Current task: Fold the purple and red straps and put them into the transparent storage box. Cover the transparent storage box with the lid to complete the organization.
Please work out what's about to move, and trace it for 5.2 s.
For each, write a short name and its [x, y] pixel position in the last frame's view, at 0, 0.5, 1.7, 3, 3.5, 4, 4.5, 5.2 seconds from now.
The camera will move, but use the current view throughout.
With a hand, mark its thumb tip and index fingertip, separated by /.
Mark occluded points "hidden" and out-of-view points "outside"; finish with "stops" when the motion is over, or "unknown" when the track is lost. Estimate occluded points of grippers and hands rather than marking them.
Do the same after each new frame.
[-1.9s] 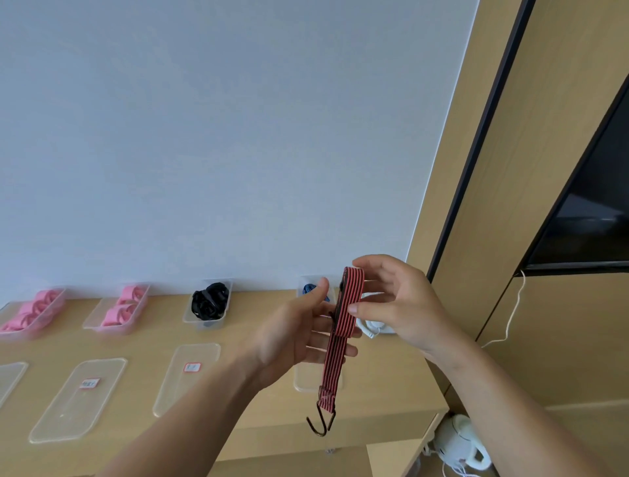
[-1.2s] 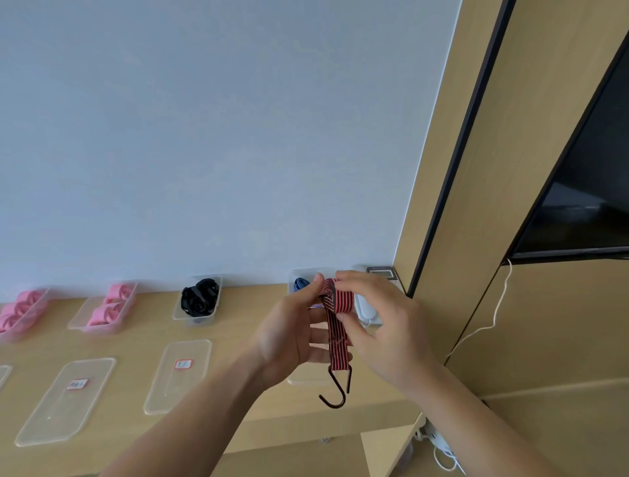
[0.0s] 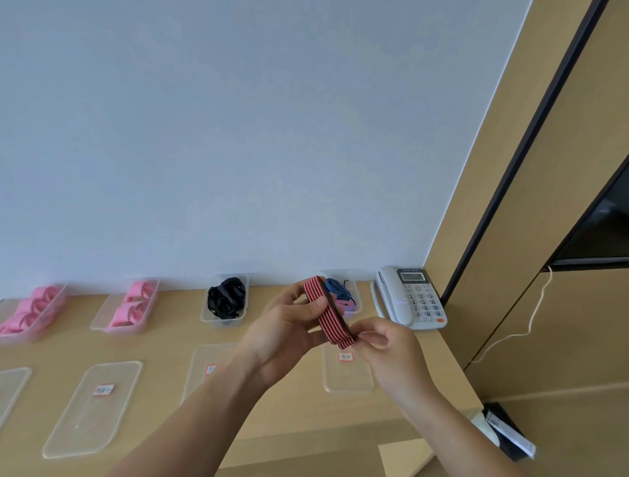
red striped strap with hooks: [328, 313] [322, 314] [340, 290] [333, 292] stops
clear plastic lid with label: [346, 366] [346, 366] [346, 366] [341, 337] [337, 292] [338, 296] stops
left hand: [329, 305]/[330, 288] [325, 317]/[327, 300] [336, 291]/[333, 276] [304, 296]/[303, 297] [321, 278]/[323, 283] [321, 288]/[320, 289] [321, 294]/[317, 285] [333, 317]/[322, 280]
right hand: [352, 342]/[345, 337] [322, 327]/[328, 303] [341, 296]/[348, 286] [324, 344]/[335, 320] [317, 291]/[331, 277] [319, 290]/[333, 276] [326, 298]/[344, 280] [346, 298]/[352, 285]

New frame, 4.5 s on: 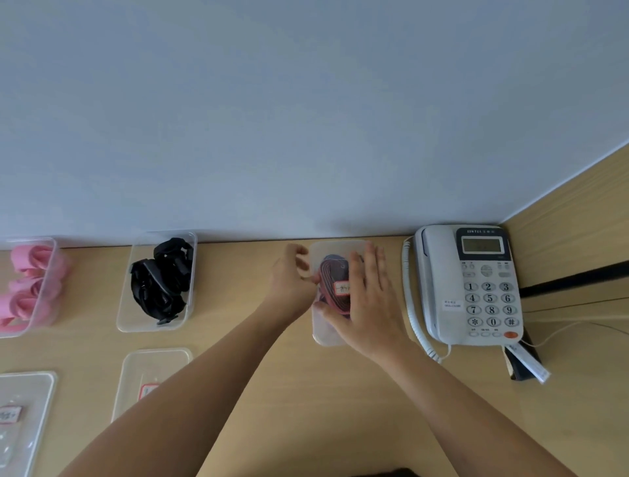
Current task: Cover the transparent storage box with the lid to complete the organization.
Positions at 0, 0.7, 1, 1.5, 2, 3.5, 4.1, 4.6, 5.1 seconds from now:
clear plastic lid with label: [341, 292] [343, 292] [343, 292] [337, 286] [335, 284] [345, 272] stops
clear plastic lid with label: [150, 388] [150, 388] [150, 388] [150, 388] [150, 388] [149, 399] [149, 293] [170, 276] [170, 293]
left hand: [314, 276]/[310, 256] [327, 330]/[318, 250] [324, 346]/[318, 250] [321, 331]/[318, 240] [321, 328]/[317, 239] [45, 395]/[52, 376] [82, 302]/[92, 302] [139, 274]/[135, 277] [142, 287]/[138, 287]
right hand: [318, 299]/[357, 253] [353, 299]/[370, 262] [351, 298]/[368, 263] [341, 274]/[355, 239] [339, 268]/[343, 235] [74, 447]/[117, 382] [82, 319]/[130, 270] [111, 300]/[150, 257] [145, 297]/[164, 267]

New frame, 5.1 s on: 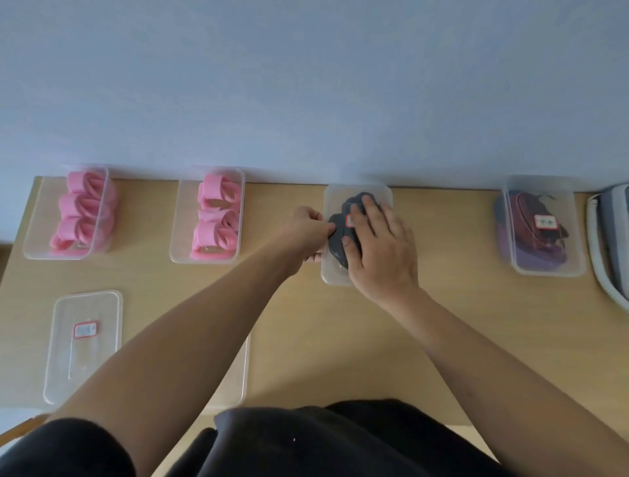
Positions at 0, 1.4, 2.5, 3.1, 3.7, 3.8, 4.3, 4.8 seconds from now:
clear plastic lid with label: [357, 233] [360, 235] [361, 219] stops
clear plastic lid with label: [232, 379] [232, 379] [206, 353] [180, 256] [210, 214] [210, 214] [206, 229] [206, 230]
left hand: [330, 225]/[326, 225] [345, 283]/[336, 198] [156, 298]/[156, 284] [146, 214]/[162, 219] [189, 203]/[184, 206] [190, 204]/[185, 206] [188, 221]/[183, 218] [187, 220]/[180, 216]
right hand: [351, 234]/[360, 206] [355, 254]/[381, 217] [162, 362]/[208, 310] [147, 257]/[179, 215] [171, 215]/[210, 179] [173, 216]/[208, 179] [181, 216]/[215, 185] [188, 214]/[193, 185]

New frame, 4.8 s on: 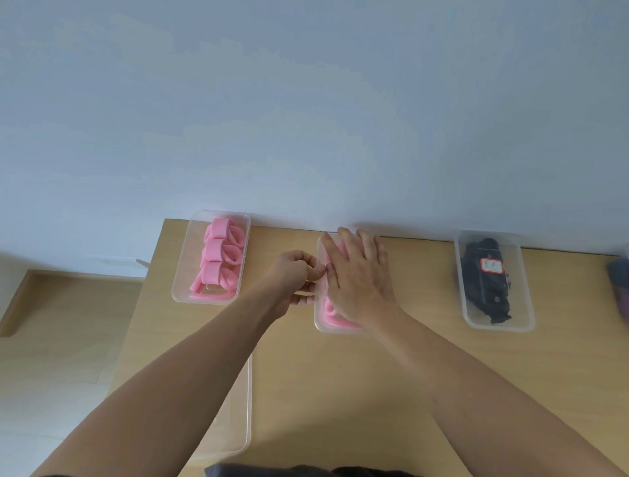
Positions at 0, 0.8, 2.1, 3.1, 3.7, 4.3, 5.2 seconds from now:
clear plastic lid with label: [348, 281] [352, 267] stops
clear plastic lid with label: [229, 413] [229, 413] [185, 317] [214, 264] [215, 264] [213, 270] [211, 270]
left hand: [326, 271]/[319, 266] [319, 256]/[312, 260] [169, 257]/[179, 239] [198, 254]/[191, 252] [196, 250]/[191, 250] [194, 257]/[191, 256] [193, 256]/[187, 256]
right hand: [331, 265]/[330, 237] [313, 295]/[352, 246] [152, 333]/[188, 283] [181, 270]/[215, 232] [207, 251]/[227, 229] [204, 251]/[207, 221] [206, 280]/[240, 250]

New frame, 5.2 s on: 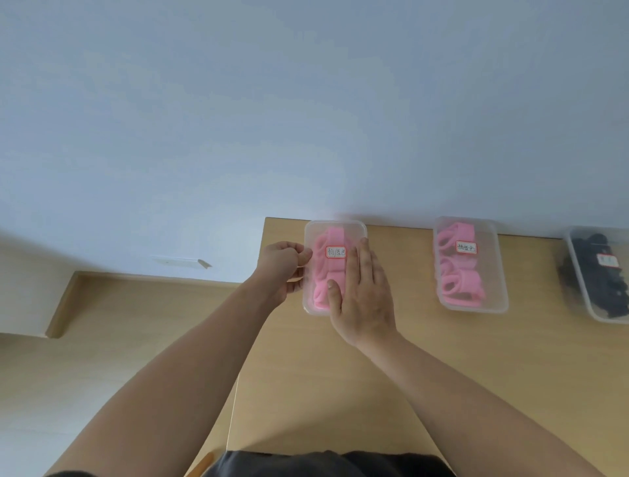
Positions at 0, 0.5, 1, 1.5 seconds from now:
left hand: [309, 253]/[306, 254] [309, 306]/[304, 289] [317, 318]/[307, 271] [325, 307]/[318, 222]
right hand: [333, 277]/[356, 247] [334, 282]/[355, 252] [332, 281]/[355, 247] [344, 258]/[358, 229]

